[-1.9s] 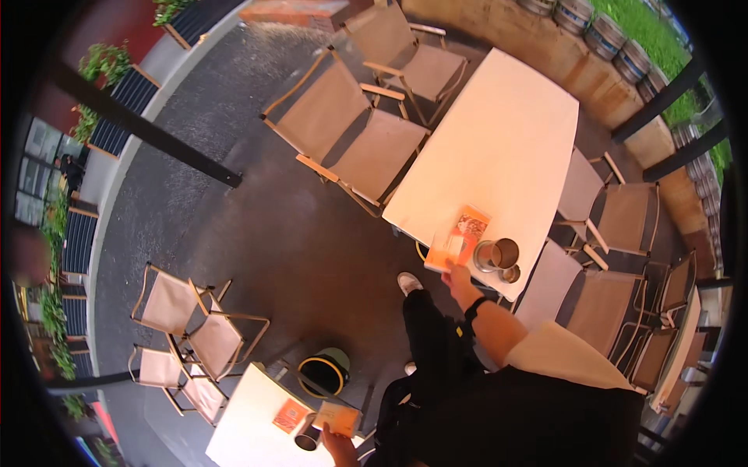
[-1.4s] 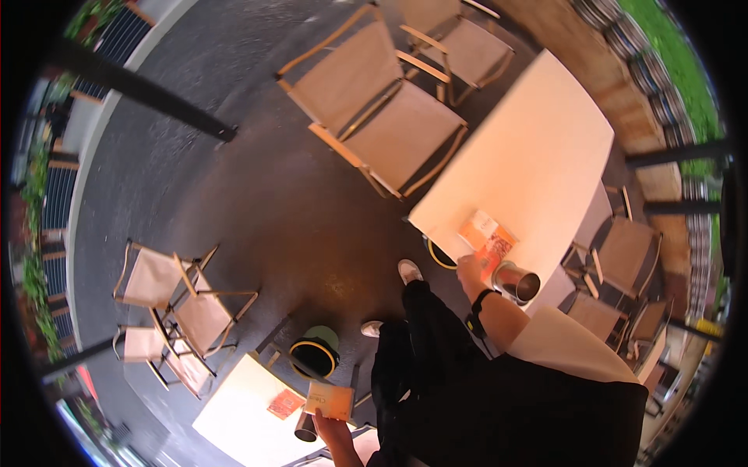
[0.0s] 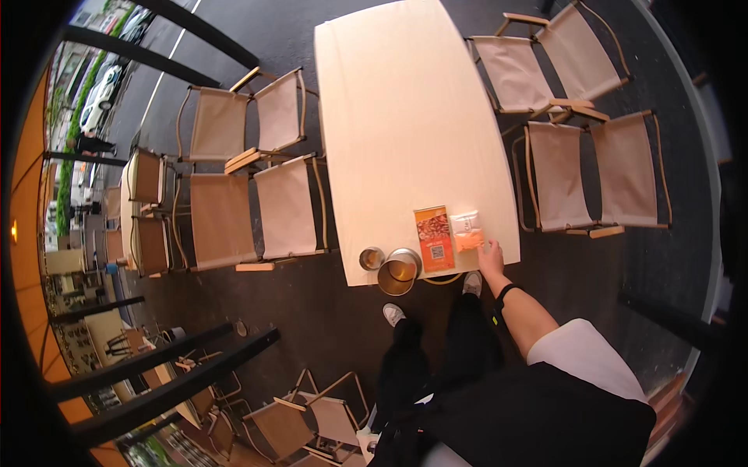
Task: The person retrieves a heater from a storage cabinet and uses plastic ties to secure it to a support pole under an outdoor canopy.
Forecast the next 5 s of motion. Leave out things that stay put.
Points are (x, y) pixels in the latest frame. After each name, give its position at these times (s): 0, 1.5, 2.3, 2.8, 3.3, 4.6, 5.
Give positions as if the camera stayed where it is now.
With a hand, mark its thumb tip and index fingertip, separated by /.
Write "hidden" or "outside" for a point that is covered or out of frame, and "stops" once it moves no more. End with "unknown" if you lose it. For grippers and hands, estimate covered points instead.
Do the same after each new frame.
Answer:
left hand: (362, 438)/(363, 436) (230, 330)/(233, 329) (152, 308)/(155, 307) (174, 339)/(177, 340) (141, 329)/(143, 328) (110, 296)/(112, 295) (110, 285)/(112, 286)
right hand: (478, 249)/(489, 241) (190, 273)/(196, 273) (138, 280)/(141, 279) (139, 277)/(141, 275) (135, 273)/(137, 272) (114, 281)/(116, 279) (111, 271)/(113, 270)

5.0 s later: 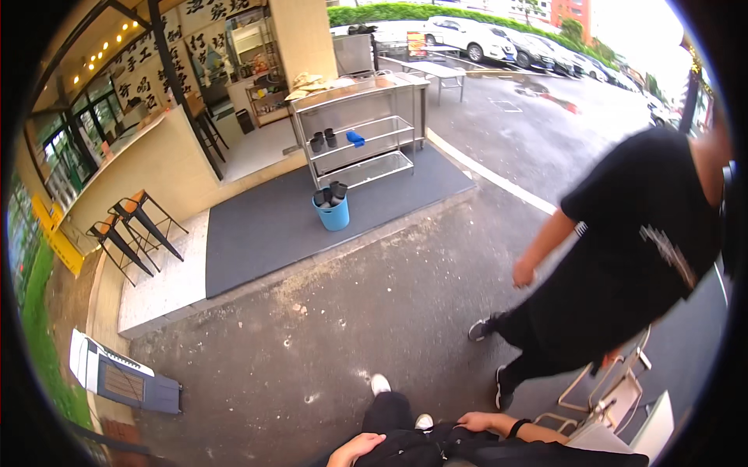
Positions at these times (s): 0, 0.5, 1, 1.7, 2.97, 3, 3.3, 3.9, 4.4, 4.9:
left hand: (385, 435)/(384, 442) (354, 330)/(351, 336) (316, 272)/(311, 277) (267, 269)/(269, 271) (220, 157)/(223, 157) (220, 155)/(222, 155) (216, 117)/(217, 118) (225, 115)/(226, 117) (256, 80)/(258, 85) (261, 86)/(261, 90)
right hand: (452, 427)/(455, 429) (436, 296)/(435, 308) (369, 234)/(369, 242) (328, 196)/(335, 201) (275, 126)/(275, 129) (274, 124)/(274, 126) (272, 102)/(270, 106) (269, 95)/(271, 96) (261, 78)/(263, 81) (262, 75)/(264, 78)

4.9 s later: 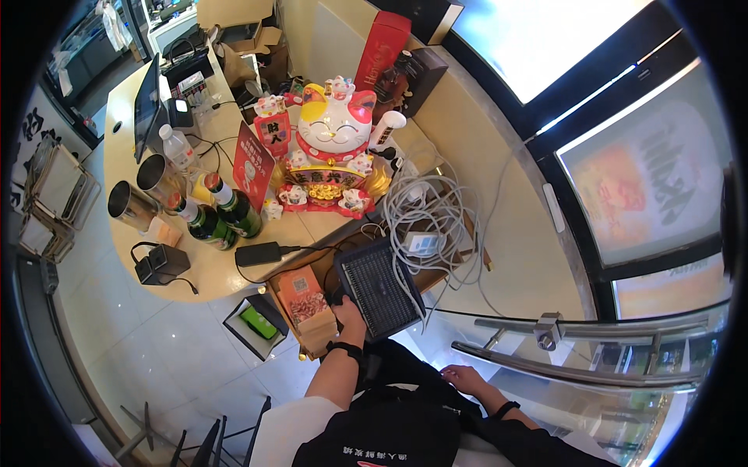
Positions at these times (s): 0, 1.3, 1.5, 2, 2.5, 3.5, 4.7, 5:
dark ribbed zippered case: (380, 288) (433, 338) (396, 369) (361, 379) (373, 387) (363, 372) (381, 416) (330, 454)
left hand: (344, 293)/(342, 297) (412, 344)/(396, 344) (409, 371)/(394, 366) (410, 367)/(393, 361) (406, 381)/(388, 377) (400, 392)/(382, 394) (378, 425)/(365, 431) (339, 443)/(330, 446)
right hand: (445, 374)/(444, 372) (424, 273)/(411, 275) (397, 287)/(392, 294) (387, 258)/(383, 266) (396, 255)/(412, 247) (350, 286)/(343, 296) (360, 268)/(359, 272) (378, 293)/(382, 289)

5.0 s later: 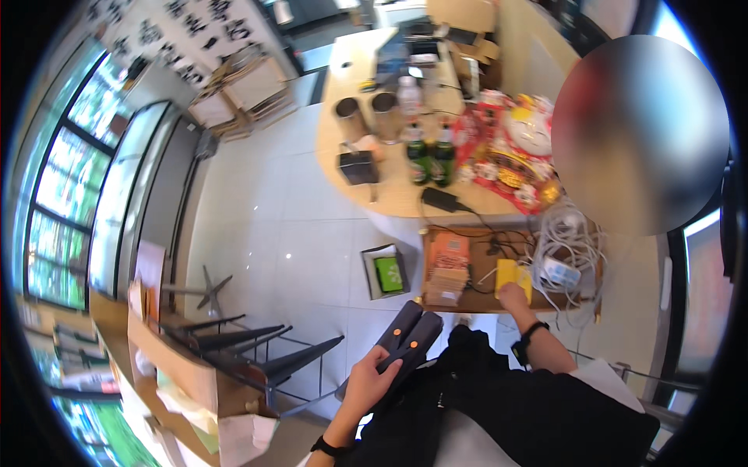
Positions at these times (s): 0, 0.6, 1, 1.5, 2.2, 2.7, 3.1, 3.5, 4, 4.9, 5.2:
dark ribbed zippered case: (395, 348) (265, 362) (218, 312) (196, 244) (199, 138) (240, 66) (274, 39) (302, 30) (324, 49) (341, 65) (341, 55)
left hand: (399, 360)/(387, 361) (269, 348)/(270, 350) (210, 305)/(211, 307) (184, 241)/(185, 247) (186, 127)/(181, 134) (233, 55)/(229, 60) (279, 20)/(273, 24) (323, 17)/(323, 21) (336, 45)/(346, 49) (356, 59)/(367, 62) (379, 21)/(378, 23)
right hand: (498, 291)/(502, 291) (349, 330)/(349, 325) (304, 299)/(312, 300) (265, 220)/(276, 222) (219, 157)/(230, 125) (242, 85)/(261, 63) (271, 48)/(296, 37) (302, 36)/(321, 39) (314, 55)/(325, 63) (337, 76)/(338, 83) (406, 50)/(412, 51)

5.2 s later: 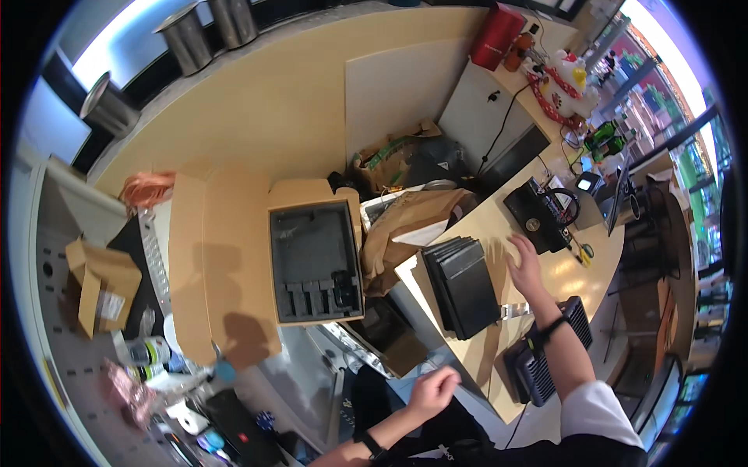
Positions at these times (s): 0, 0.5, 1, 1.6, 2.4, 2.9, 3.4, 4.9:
brown paper bag: (406, 231) (406, 231) (399, 229) (406, 219) (451, 205) stops
stainless steel canister: hidden (438, 188) (438, 188) (438, 188) (438, 188) (437, 201) (448, 140) (548, 237)
left hand: (455, 377)/(455, 378) (398, 249)/(387, 227) (336, 228)/(334, 231) (350, 221)/(349, 217) (431, 173)/(429, 172) (433, 214)/(429, 209) (424, 132)/(419, 134) (539, 262)/(532, 256)
right hand: (508, 255)/(511, 239) (481, 239)/(488, 222) (479, 241)/(484, 222) (480, 241)/(485, 221) (472, 245)/(478, 224) unknown

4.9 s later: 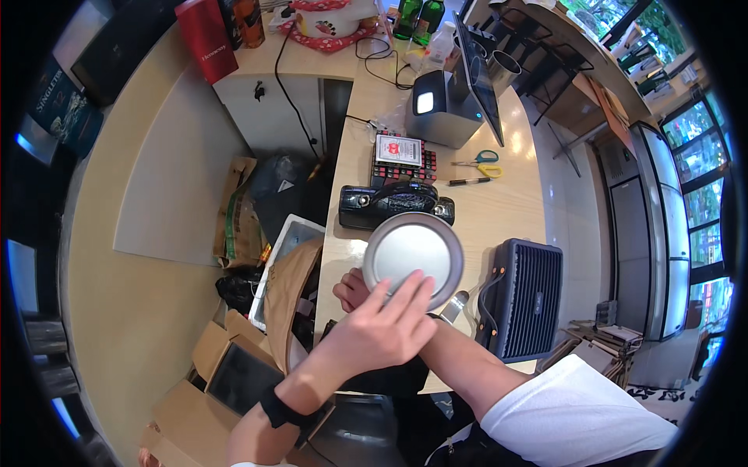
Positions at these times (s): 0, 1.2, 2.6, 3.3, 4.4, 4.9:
clear plastic bag with yellow label: hidden hidden hidden hidden (147, 434) outside
left hand: (420, 317)/(405, 321) (300, 313)/(285, 280) (329, 251)/(334, 244) (351, 250)/(351, 237) (133, 453)/(131, 440) unknown
right hand: (342, 304)/(338, 292) (350, 293)/(346, 289) (352, 303)/(343, 293) (354, 302)/(344, 293) (350, 287)/(348, 284) outside/(356, 461)

